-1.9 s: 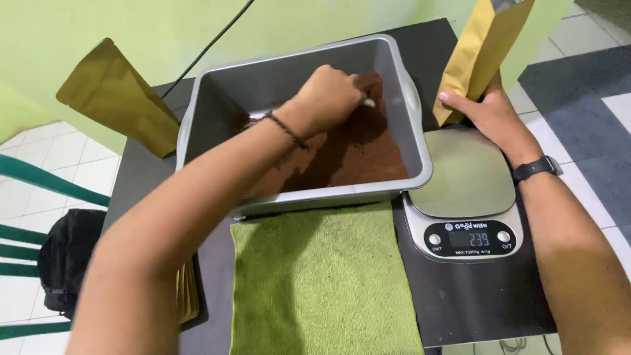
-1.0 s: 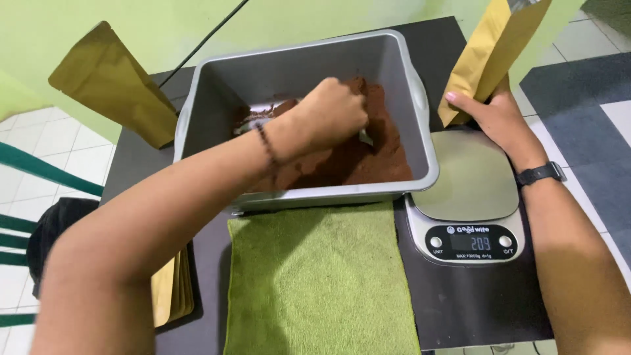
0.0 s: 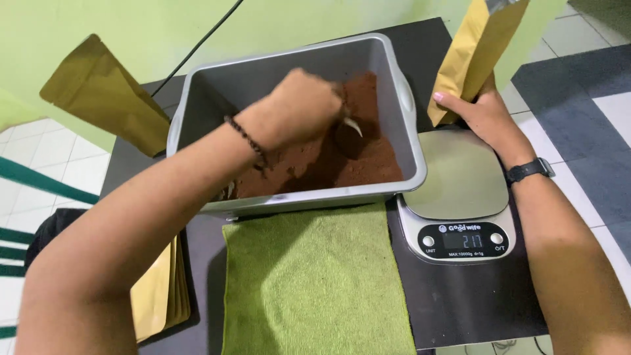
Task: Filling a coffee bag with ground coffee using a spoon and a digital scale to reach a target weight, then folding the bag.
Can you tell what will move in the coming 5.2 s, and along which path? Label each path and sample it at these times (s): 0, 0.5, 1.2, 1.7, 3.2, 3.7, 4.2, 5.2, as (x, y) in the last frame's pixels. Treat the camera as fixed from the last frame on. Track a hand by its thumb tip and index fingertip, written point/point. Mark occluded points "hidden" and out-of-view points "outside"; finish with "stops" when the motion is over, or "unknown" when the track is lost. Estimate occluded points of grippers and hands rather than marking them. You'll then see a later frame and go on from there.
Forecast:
white plastic spoon: (352, 126) (346, 120) (361, 102) (367, 126) (364, 131) (364, 124) (348, 107) (351, 88)
left hand: (327, 121)/(316, 124) (312, 109)/(312, 123) (348, 105)/(337, 116) (351, 120)/(339, 118) (328, 132)/(358, 132) (338, 129)/(359, 125) (332, 99)/(315, 107) (331, 88)/(326, 95)
right hand: (436, 95)/(455, 71) (438, 94)/(455, 71) (437, 95)/(450, 73) (436, 94)/(454, 71) (436, 95)/(454, 68) (436, 95)/(452, 68) (436, 94)/(452, 68) (436, 95)/(444, 83)

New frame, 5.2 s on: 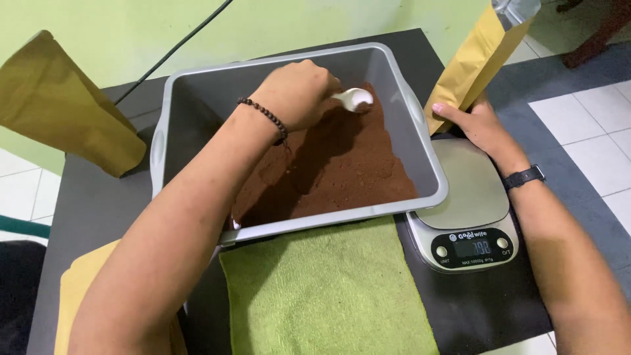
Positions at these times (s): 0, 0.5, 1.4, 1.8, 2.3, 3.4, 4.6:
white plastic spoon: (352, 99) (358, 103) (355, 104) (355, 98) (360, 90) (356, 113) (338, 109)
left hand: (331, 99)/(325, 105) (327, 93)/(330, 106) (318, 110)/(324, 115) (327, 109)/(326, 114) (325, 103)/(333, 99) (322, 114)/(323, 117) (314, 92)/(305, 108)

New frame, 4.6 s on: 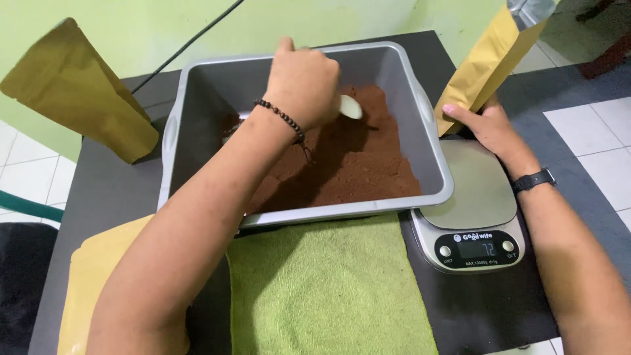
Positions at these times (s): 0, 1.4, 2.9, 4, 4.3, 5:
white plastic spoon: (348, 106) (365, 115) (371, 84) (371, 99) (369, 89) (369, 90)
left hand: (324, 88)/(315, 103) (338, 109)/(331, 117) (348, 85)/(348, 87) (338, 106)/(344, 111) (342, 93)/(347, 93) (338, 94)/(346, 95)
right hand: (445, 107)/(455, 86) (446, 107)/(457, 84) (446, 105)/(449, 93) (446, 105)/(449, 91) (446, 106)/(449, 93) (446, 107)/(446, 98)

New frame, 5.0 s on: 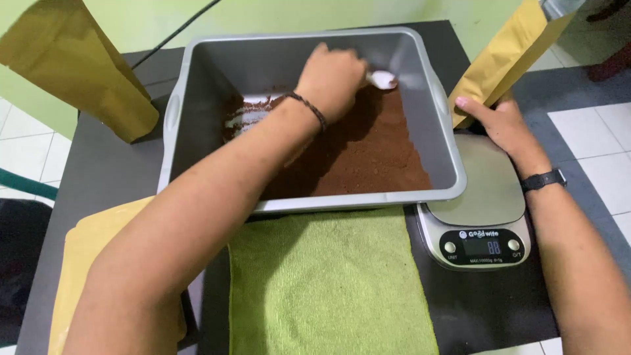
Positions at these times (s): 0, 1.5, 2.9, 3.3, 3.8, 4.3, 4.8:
white plastic spoon: (379, 79) (385, 115) (405, 164) (392, 124) (390, 120) (385, 99) (385, 76)
left hand: (346, 81)/(355, 83) (341, 83)/(340, 103) (372, 127)/(382, 150) (367, 103)/(397, 115) (357, 101)/(365, 104) (352, 85)/(361, 87) (353, 75)/(361, 70)
right hand: (458, 100)/(458, 91) (457, 98)/(462, 82) (459, 97)/(463, 83) (459, 95)/(466, 78) (459, 98)/(460, 87) (459, 100)/(462, 88) (460, 99)/(464, 84)

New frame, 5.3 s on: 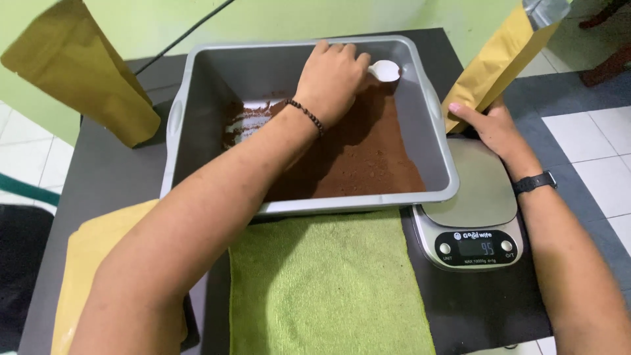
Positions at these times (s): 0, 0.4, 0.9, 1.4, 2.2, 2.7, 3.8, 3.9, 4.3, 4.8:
white plastic spoon: (382, 70) (381, 73) (385, 74) (380, 75) (373, 84) (376, 92) (386, 114) (379, 119) (384, 119) (383, 135)
left hand: (366, 73)/(357, 72) (356, 74)/(360, 76) (352, 74)/(362, 72) (355, 76)/(360, 76) (340, 83)/(349, 84) (340, 86)/(355, 88) (367, 89)/(358, 99) (349, 100)/(353, 111) (361, 95)/(359, 106) (347, 112)/(360, 121)

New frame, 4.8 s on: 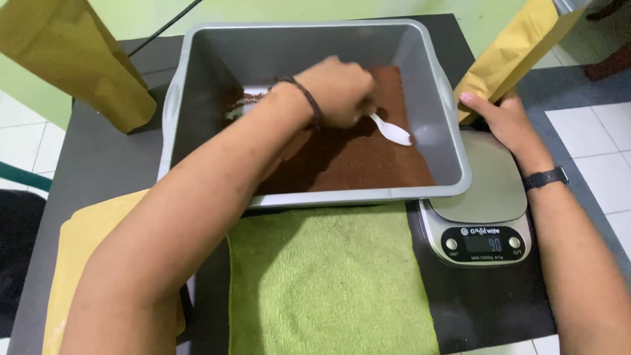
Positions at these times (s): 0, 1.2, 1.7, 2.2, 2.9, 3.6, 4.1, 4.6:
white plastic spoon: (390, 131) (374, 117) (397, 138) (402, 153) (381, 73) (382, 85) (389, 99) (380, 126)
left hand: (354, 106)/(367, 116) (360, 92)/(355, 96) (381, 104)/(383, 116) (389, 130)/(380, 130) (363, 63)/(349, 59) (343, 96)/(343, 95) (343, 90)/(346, 85) (341, 111)/(339, 108)
right hand: (464, 94)/(472, 76) (462, 96)/(467, 80) (464, 96)/(469, 78) (460, 100)/(467, 82) (464, 99)/(474, 77) (463, 97)/(473, 76) (455, 98)/(486, 73) (452, 97)/(484, 68)

